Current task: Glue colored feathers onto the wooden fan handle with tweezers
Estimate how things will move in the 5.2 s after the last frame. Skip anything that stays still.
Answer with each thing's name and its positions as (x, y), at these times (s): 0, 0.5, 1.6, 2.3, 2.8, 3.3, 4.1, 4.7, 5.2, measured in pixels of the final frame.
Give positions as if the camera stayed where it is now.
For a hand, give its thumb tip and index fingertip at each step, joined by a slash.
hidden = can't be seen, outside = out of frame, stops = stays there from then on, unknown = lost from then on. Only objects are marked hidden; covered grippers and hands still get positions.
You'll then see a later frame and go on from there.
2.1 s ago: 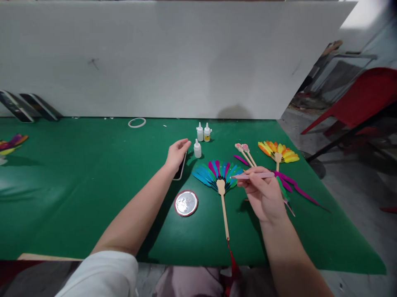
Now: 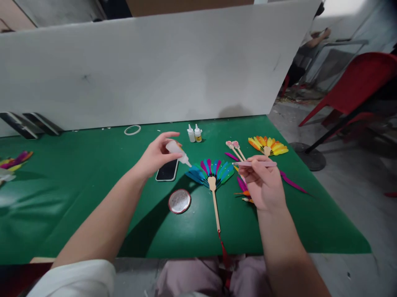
translucent white glue bottle with yellow label: (177, 152) (178, 141) hidden hidden (173, 175) (194, 158) (196, 156) (190, 148) (189, 146)
pink tweezers: (256, 164) (271, 161) (264, 168) (269, 164) (272, 162) (262, 157) (268, 158) (266, 158) (263, 159)
left hand: (183, 153)/(180, 138) (190, 135)/(183, 124) unknown
right hand: (252, 160)/(251, 160) (267, 156)/(267, 156) (261, 166)/(264, 165) (265, 164)/(267, 162) (269, 157)/(270, 156) (260, 155)/(262, 153) (267, 154)/(266, 154) (264, 155)/(264, 155) (262, 155)/(262, 155)

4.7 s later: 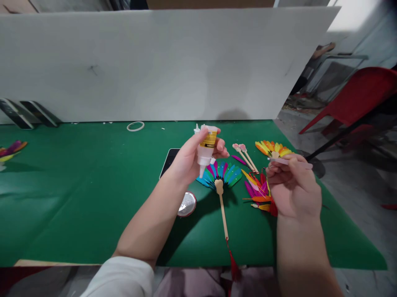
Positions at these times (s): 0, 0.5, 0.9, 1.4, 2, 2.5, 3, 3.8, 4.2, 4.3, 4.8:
translucent white glue bottle with yellow label: (207, 147) (207, 145) (200, 149) (205, 147) (200, 155) (190, 143) (196, 147) (189, 144) (190, 145) (194, 144) (201, 139)
pink tweezers: (290, 163) (288, 163) (283, 164) (280, 164) (276, 164) (274, 165) (273, 166) (258, 169) (255, 171) (257, 169) (260, 169)
left hand: (208, 124)/(220, 134) (202, 120)/(222, 126) (210, 133)/(212, 133) (203, 122)/(218, 131) (200, 121)/(205, 138) (179, 113)/(201, 129) (190, 124)/(210, 140) (179, 114)/(193, 136) (182, 118)/(197, 139) (192, 121)/(202, 139) (191, 114)/(212, 127)
right hand: (290, 158)/(287, 159) (289, 159)/(286, 159) (284, 160)/(281, 160) (280, 160)/(278, 160) (276, 160)/(274, 160) (273, 161)/(273, 159) (271, 161)/(271, 160) (255, 166)/(254, 165) (252, 167)/(251, 166) (255, 166)/(254, 165) (257, 167)/(257, 165)

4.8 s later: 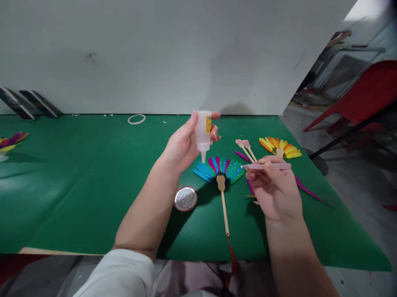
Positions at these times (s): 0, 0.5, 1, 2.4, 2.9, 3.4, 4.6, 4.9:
translucent white glue bottle with yellow label: (204, 132) (209, 142) (200, 144) (199, 138) (202, 139) stops
left hand: (195, 104)/(216, 120) (210, 120)/(227, 132) (211, 138)/(210, 136) (185, 100)/(215, 137) (185, 100)/(216, 137) (185, 100)/(219, 139) (183, 101)/(220, 141) (178, 98)/(217, 140)

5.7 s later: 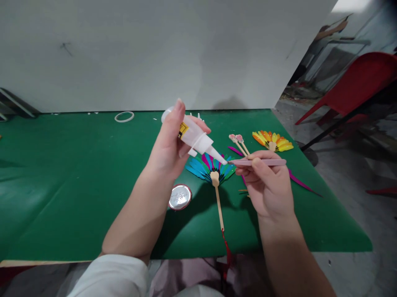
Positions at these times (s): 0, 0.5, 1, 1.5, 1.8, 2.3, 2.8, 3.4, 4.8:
translucent white glue bottle with yellow label: (193, 134) (194, 135) (192, 133) (194, 134) (195, 135) (193, 128) (187, 106) (191, 133) (189, 141)
pink tweezers: (259, 163) (259, 162) (260, 162) (260, 163) (260, 161) (263, 163) (276, 148) (228, 151) (221, 156)
left hand: (168, 92)/(211, 133) (175, 92)/(212, 134) (177, 94)/(211, 131) (165, 92)/(210, 135) (166, 90)/(211, 135) (183, 99)/(207, 122) (187, 113)/(191, 108) (195, 141)/(189, 134) (193, 145)/(183, 122)
right hand: (252, 158)/(252, 157) (255, 158)/(253, 157) (254, 158)/(253, 156) (254, 158)/(254, 157) (253, 157)/(253, 156) (260, 159)/(260, 158) (268, 143)/(271, 143) (219, 150)/(219, 152) (213, 159)/(212, 158)

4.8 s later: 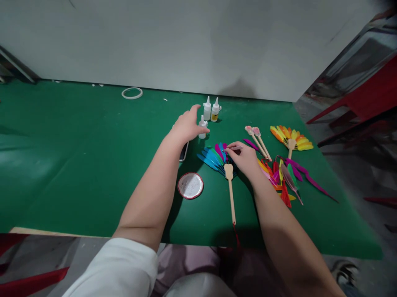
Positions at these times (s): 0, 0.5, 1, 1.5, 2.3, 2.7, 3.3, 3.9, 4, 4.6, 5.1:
left hand: (209, 132)/(200, 106) (208, 127)/(206, 107) (216, 149)/(224, 150) (215, 149)/(223, 151) (216, 150)/(223, 154) (216, 147)/(222, 150) (217, 150)/(225, 154) stops
right hand: (228, 150)/(226, 149) (229, 149)/(229, 146) (229, 149)/(231, 143) stops

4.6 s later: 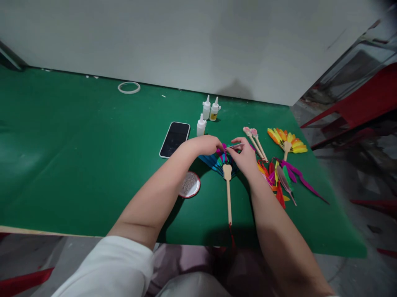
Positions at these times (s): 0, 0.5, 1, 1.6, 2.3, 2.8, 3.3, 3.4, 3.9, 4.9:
pink tweezers: (235, 146) (235, 146) (237, 145) (238, 144) (237, 145) (245, 141) (245, 141) (245, 141) (242, 143) (238, 144)
right hand: (227, 148)/(231, 143) (227, 148)/(232, 143) (228, 146)/(231, 146) (228, 147)/(231, 145) (229, 147)/(232, 146) (238, 141)/(241, 142) (238, 141)/(242, 142) (238, 141)/(242, 142) (235, 143)/(237, 143) (231, 144)/(232, 144)

